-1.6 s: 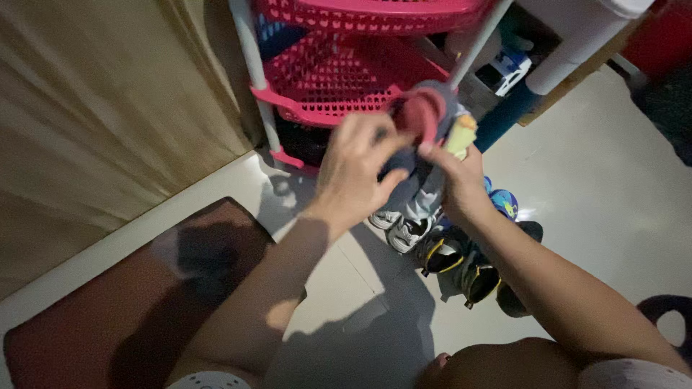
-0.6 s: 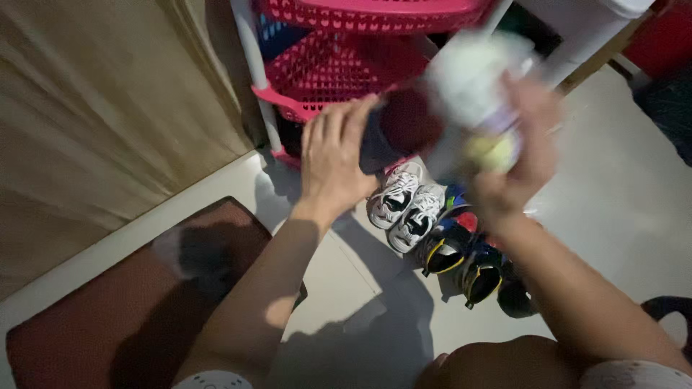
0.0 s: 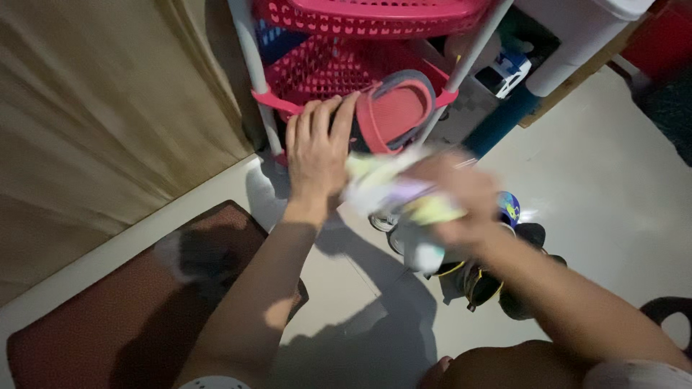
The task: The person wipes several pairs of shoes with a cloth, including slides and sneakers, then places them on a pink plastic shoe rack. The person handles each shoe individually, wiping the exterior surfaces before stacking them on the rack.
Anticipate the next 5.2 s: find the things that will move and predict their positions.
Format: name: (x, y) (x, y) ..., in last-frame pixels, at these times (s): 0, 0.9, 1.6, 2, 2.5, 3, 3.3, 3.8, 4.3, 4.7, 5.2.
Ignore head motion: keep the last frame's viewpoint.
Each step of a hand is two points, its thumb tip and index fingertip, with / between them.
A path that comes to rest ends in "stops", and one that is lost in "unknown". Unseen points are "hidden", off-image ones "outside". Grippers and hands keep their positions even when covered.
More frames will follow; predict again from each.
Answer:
navy clog with pink strap: (387, 113) (388, 126) (389, 155) (395, 145) (369, 121) (360, 127) (385, 139) (358, 132) (361, 119) (368, 125) (351, 132)
white cloth with colorful print: (402, 200) (493, 109) (442, 143) (440, 154) (399, 186) (397, 171) (411, 182) (458, 188) (402, 144) (401, 158) (449, 113)
left hand: (356, 147)/(351, 95) (375, 178)/(355, 98) (381, 184)/(393, 120) (378, 174)/(382, 105) (340, 138)/(390, 131) (338, 132)/(386, 136) (364, 143)/(411, 149) (322, 116)/(372, 113) (346, 127)/(390, 131) (349, 124)/(385, 136) (317, 118)/(361, 114)
right hand: (415, 205)/(410, 178) (502, 138)/(511, 101) (430, 196)/(401, 164) (422, 191)/(423, 171) (393, 212)/(392, 171) (387, 204)/(385, 172) (375, 207)/(383, 176) (449, 168)/(443, 147) (379, 196)/(384, 160) (382, 218)/(385, 180) (431, 182)/(422, 154)

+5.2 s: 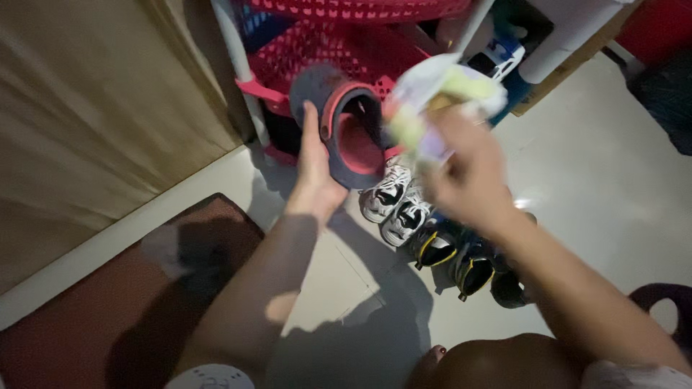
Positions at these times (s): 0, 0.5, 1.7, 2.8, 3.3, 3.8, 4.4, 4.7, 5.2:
navy clog with pink strap: (342, 124) (352, 145) (369, 194) (341, 155) (339, 144) (352, 144) (371, 135) hidden hidden
navy clog with pink strap: hidden hidden (378, 136) (382, 132) (377, 137) (384, 149) (403, 150) stops
white cloth with colorful print: (438, 103) (440, 130) (399, 202) (383, 191) (371, 180) (397, 196) (400, 196) (402, 195) (396, 197)
left hand: (306, 110)/(351, 106) (325, 124)/(366, 125) (346, 175)/(345, 174) (330, 153)/(332, 156) (328, 143)/(327, 144) (333, 127)/(335, 135) (366, 114)/(366, 117) (366, 114)/(364, 113) (362, 126)/(355, 117)
right hand: (421, 174)/(412, 145) (415, 173)/(413, 143) (376, 201)/(396, 181) (368, 143)/(389, 145) (379, 128)/(389, 140) (398, 155)/(410, 168) (415, 161)/(423, 168) (415, 162)/(427, 162) (410, 164)/(422, 161)

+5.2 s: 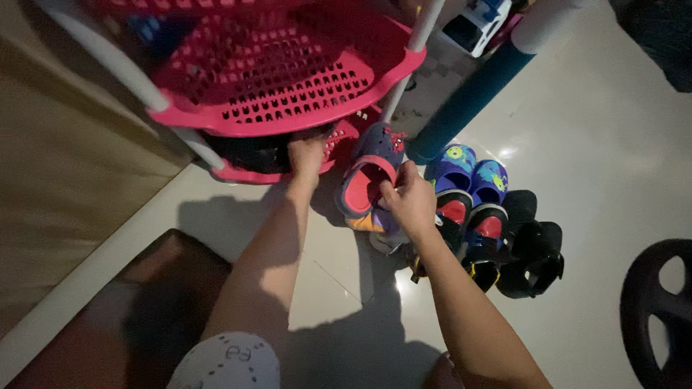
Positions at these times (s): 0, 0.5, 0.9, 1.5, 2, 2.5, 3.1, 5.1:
navy clog with pink strap: (370, 171) (355, 156) (348, 157) (335, 139) (350, 130) (351, 133) (354, 129) (371, 143)
white cloth with colorful print: (374, 225) (359, 214) (362, 210) (394, 160) (401, 184) (366, 224) (353, 187) (561, 164)
left hand: (322, 132)/(312, 121) (311, 180)/(315, 167) (322, 114)/(317, 105) (319, 126)/(317, 117) (343, 139)/(332, 133) (351, 150)/(329, 131) (330, 133)/(343, 137) (427, 209)/(418, 186)
right hand: (384, 183)/(399, 176) (359, 166)/(376, 154) (355, 167)/(371, 155) (348, 154)/(350, 121) (353, 147)/(365, 130) (329, 201)/(327, 191) (385, 141)/(383, 143) (545, 193)/(537, 170)

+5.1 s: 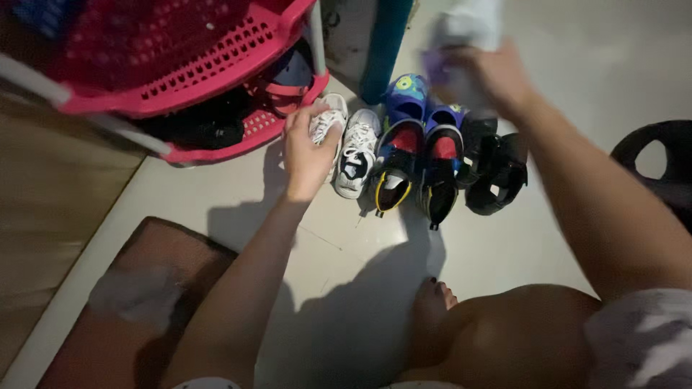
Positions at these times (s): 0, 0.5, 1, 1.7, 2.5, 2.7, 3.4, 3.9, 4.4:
white cloth with colorful print: (463, 49) (468, 99) (426, 99) (408, 109) (360, 58) (302, 100) (315, 47) outside (332, 76)
white lace-up sneaker: (328, 124) (322, 132) (305, 158) (296, 154) (310, 147) (268, 148) (228, 140) (213, 108) (224, 88)
left hand: (339, 126)/(325, 106) (323, 179)/(317, 160) (288, 179)/(284, 181) (280, 162)/(287, 158) (297, 155)/(313, 153) (283, 153)/(290, 146) (243, 162)/(250, 166) (180, 164)/(210, 144) (189, 140)/(203, 144)
right hand: (455, 83)/(446, 64) (458, 91)/(460, 97) (417, 95)/(421, 97) (394, 108)/(398, 107) (355, 81)/(354, 53) (318, 128)/(300, 75) (312, 90)/(297, 33) (370, 22)/outside (334, 85)/(337, 75)

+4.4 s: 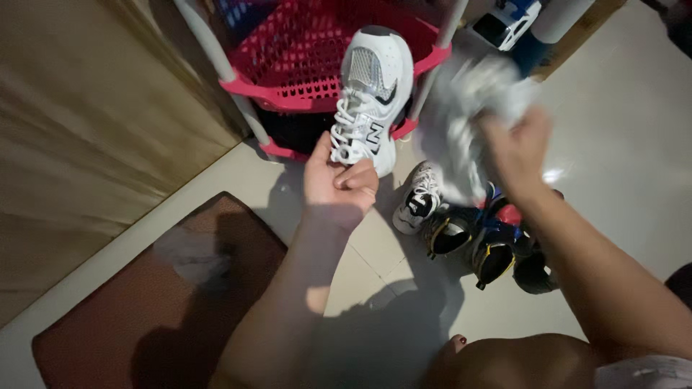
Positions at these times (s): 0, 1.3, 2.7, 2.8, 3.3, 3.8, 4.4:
white cloth with colorful print: (470, 119) (471, 120) (437, 123) (431, 108) (446, 105) (462, 99) (389, 124)
white lace-up sneaker: (370, 99) (363, 104) (345, 100) (332, 97) (325, 114) (354, 110) (317, 175)
left hand: (328, 131)/(344, 137) (325, 124)/(339, 131) (354, 151)/(343, 129) (357, 145)/(335, 122) (326, 122)/(328, 119) (320, 131)/(328, 133) (315, 147)/(327, 159)
right hand: (470, 127)/(473, 119) (478, 115)/(466, 107) (425, 141)/(433, 115) (416, 144)/(423, 121) (445, 120)/(452, 103) (449, 131)/(463, 106) (412, 162)/(411, 137)

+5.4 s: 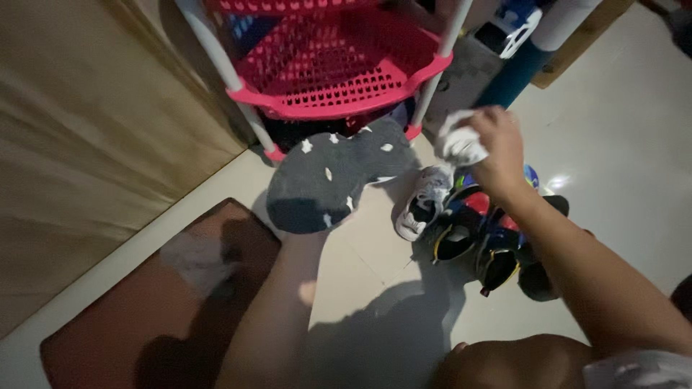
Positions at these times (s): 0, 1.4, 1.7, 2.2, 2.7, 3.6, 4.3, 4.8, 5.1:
white cloth with colorful print: (461, 140) (384, 152) (443, 115) (399, 132) (421, 151) (392, 203) (407, 220) (402, 227) (400, 232)
white lace-up sneaker: (337, 175) (325, 166) (325, 154) (326, 159) (350, 146) (311, 111) (279, 45) stops
left hand: (314, 152)/(332, 153) (315, 154)/(341, 142) (298, 154)/(318, 152) (292, 157)/(322, 154) (336, 156)/(357, 168) (315, 113)/(285, 108) (282, 38)/(204, 41) (285, 47)/(222, 25) (278, 63)/(290, 39)
right hand: (449, 148)/(453, 122) (392, 160)/(389, 128) (424, 112)/(428, 86) (404, 152)/(398, 126) (413, 150)/(396, 137) (402, 140)/(378, 159) (410, 165)/(395, 183) (402, 174)/(391, 188) (397, 179)/(386, 194)

